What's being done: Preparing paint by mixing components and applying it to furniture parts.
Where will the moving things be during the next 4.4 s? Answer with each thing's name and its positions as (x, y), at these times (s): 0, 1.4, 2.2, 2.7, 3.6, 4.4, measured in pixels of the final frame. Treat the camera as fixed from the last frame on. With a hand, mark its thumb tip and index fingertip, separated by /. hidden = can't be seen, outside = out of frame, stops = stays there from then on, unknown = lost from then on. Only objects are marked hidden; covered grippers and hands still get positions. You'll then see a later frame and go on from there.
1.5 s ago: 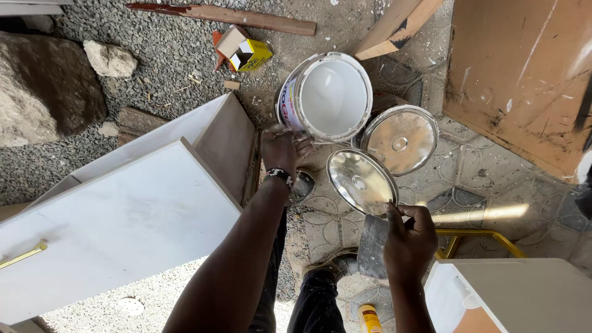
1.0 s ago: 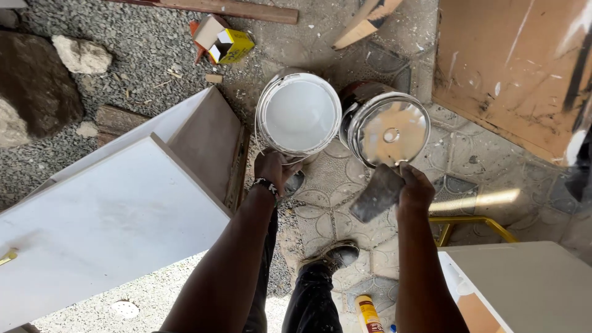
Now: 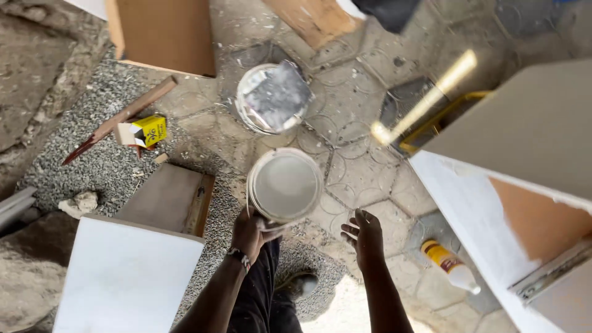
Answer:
open can of white paint: (285, 185) (398, 243) stops
plastic bottle with yellow label: (449, 265) (431, 260) (371, 328) (357, 313) (369, 284) (364, 285)
white screw cap: (475, 289) hidden (457, 329) (435, 319) (401, 280) (400, 274)
left hand: (268, 222)/(270, 206) (364, 305)/(356, 296) (413, 319)/(400, 290) (402, 300)/(399, 297) (385, 272)/(367, 262) (373, 259)/(373, 265)
right hand: (359, 207)/(362, 212) (428, 273)/(451, 273) outside/(383, 315) (364, 324)/(374, 297) (363, 288)/(392, 280) (365, 293)/(394, 287)

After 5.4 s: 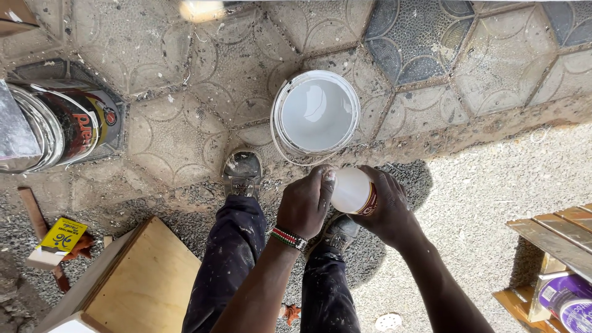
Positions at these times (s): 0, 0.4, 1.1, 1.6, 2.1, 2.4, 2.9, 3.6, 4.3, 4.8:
plastic bottle with yellow label: (361, 192) (356, 188) (366, 191) (373, 186) (370, 187) (372, 183) (372, 181) (375, 190) (377, 198) (376, 195)
white screw cap: hidden hidden (303, 178) (299, 180) (299, 182) (300, 179) (301, 178) (313, 183) (321, 191) (318, 188)
small translucent bottle plug: hidden hidden hidden (322, 185) (320, 187) (320, 183) (320, 185) (330, 192) (335, 203) (332, 195)
left hand: (330, 174)/(328, 171) (309, 164)/(312, 167) (325, 180)/(316, 175) (326, 193)/(313, 185) (328, 197)/(315, 186) (324, 195)/(312, 184) (327, 192)/(314, 183) (339, 197)/(326, 186) (344, 207)/(330, 200) (341, 197)/(337, 183)
right hand: (347, 218)/(361, 171) (337, 209)/(357, 164) (353, 212)/(366, 164) (363, 201)/(367, 161) (358, 203)/(364, 163) (362, 197)/(365, 157) (364, 195)/(364, 157) (364, 208)/(368, 167) (364, 215)/(369, 176) (363, 214)/(372, 172)

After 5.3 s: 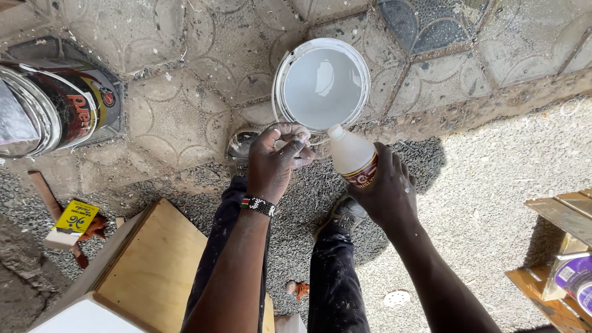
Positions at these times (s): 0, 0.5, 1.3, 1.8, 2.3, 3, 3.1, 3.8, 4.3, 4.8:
plastic bottle with yellow label: (361, 165) (361, 163) (336, 173) (314, 176) (312, 166) stops
small translucent bottle plug: (335, 131) (319, 138) hidden hidden hidden hidden hidden (317, 100) (324, 104) (326, 97)
left hand: (305, 136)/(301, 129) (309, 144)/(308, 141) (349, 195)/(319, 151) (328, 189)/(304, 158) (331, 183)/(298, 151) (329, 182)/(297, 152) (329, 182)/(299, 151) (327, 177)/(301, 150) stops
right hand: (349, 189)/(374, 147) (349, 187)/(374, 145) (325, 196)/(350, 150) (328, 125)/(322, 115) (310, 101)/(309, 94) (309, 102)/(306, 100) (309, 102)/(308, 100) (313, 95)/(322, 87) (320, 100)/(323, 96) (326, 97)/(328, 95)

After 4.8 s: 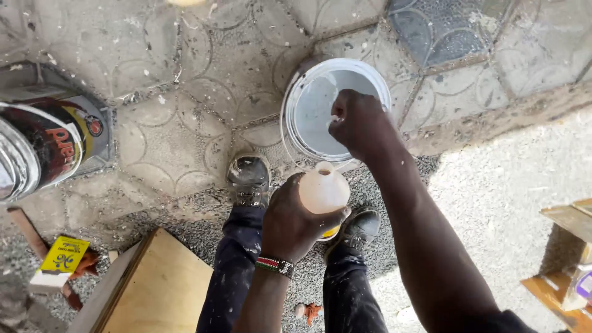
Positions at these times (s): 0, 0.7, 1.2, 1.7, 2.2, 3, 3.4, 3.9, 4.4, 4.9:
plastic bottle with yellow label: (324, 198) (329, 203) (330, 200) (338, 208) (357, 215) (364, 212) (359, 212) (355, 214) stops
small translucent bottle plug: (335, 120) (349, 132) (352, 134) (370, 144) (382, 81) stops
left hand: (341, 215)/(308, 182) (347, 214)/(310, 180) (350, 214)/(312, 180) (358, 218)/(320, 182) (376, 234)/(343, 195) (376, 215)/(341, 188) (355, 193)/(334, 186) (358, 197)/(334, 190) (377, 216)/(348, 202) (378, 219)/(347, 200)
right hand: (338, 123)/(339, 120) (349, 133)/(360, 127) (363, 142)/(369, 131) (378, 148)/(387, 132) (428, 165)/(435, 150) (345, 239)/(381, 173) (335, 226)/(374, 171) (332, 228)/(373, 172) (334, 227)/(377, 173) (334, 233)/(381, 173)

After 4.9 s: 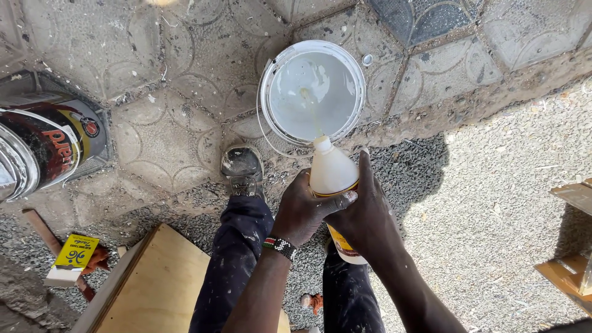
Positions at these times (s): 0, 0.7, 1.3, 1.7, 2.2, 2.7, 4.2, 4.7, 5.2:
plastic bottle with yellow label: (338, 196) (339, 196) (336, 183) (349, 169) (367, 158) (372, 166) (376, 192) (388, 231) (238, 273)
white screw cap: hidden hidden hidden hidden hidden hidden hidden (348, 229) (196, 314)
small translucent bottle plug: (367, 60) (367, 60) (367, 60) (367, 60) (369, 63) (364, 63) (394, 178) (397, 226) (249, 260)
left hand: (358, 197)/(332, 181) (355, 183)/(327, 180) (354, 181)/(320, 163) (362, 185)/(327, 144) (386, 181)/(348, 130) (396, 184)/(355, 140) (383, 216)/(362, 166) (379, 245)/(376, 199) (230, 304)/(200, 259)
right hand: (318, 213)/(364, 153) (315, 209)/(363, 147) (321, 203)/(363, 141) (376, 117)/(382, 98) (367, 71)/(370, 59) (361, 70)/(364, 53) (398, 203)/(461, 148) (376, 267)/(419, 179) (253, 283)/(252, 205)

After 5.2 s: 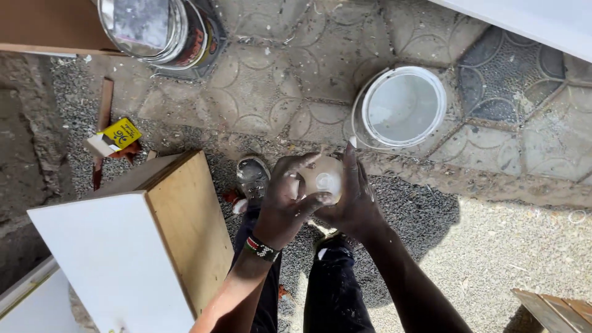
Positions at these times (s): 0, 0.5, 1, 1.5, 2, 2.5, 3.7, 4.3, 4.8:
plastic bottle with yellow label: (323, 182) (176, 117) (113, 94) (113, 90) (111, 88) (124, 94) (135, 85) (139, 86) (134, 86)
white screw cap: (292, 189) hidden hidden hidden hidden (131, 107) (153, 85) (163, 87) (151, 85)
small translucent bottle plug: (326, 182) (192, 139) (99, 108) (102, 114) stops
left hand: (325, 190)/(313, 155) (177, 126)/(171, 111) (71, 110)/(91, 108) (124, 102)/(116, 84) (132, 103)/(122, 79) (140, 126)/(110, 84) (171, 101)/(155, 67) stops
right hand: (313, 204)/(351, 145) (198, 136)/(184, 86) (120, 111)/(106, 64) (142, 120)/(131, 70) (152, 109)/(154, 70) (148, 99)/(147, 78) (161, 93)/(147, 78) (155, 90)/(166, 84) (138, 68)/(169, 97)

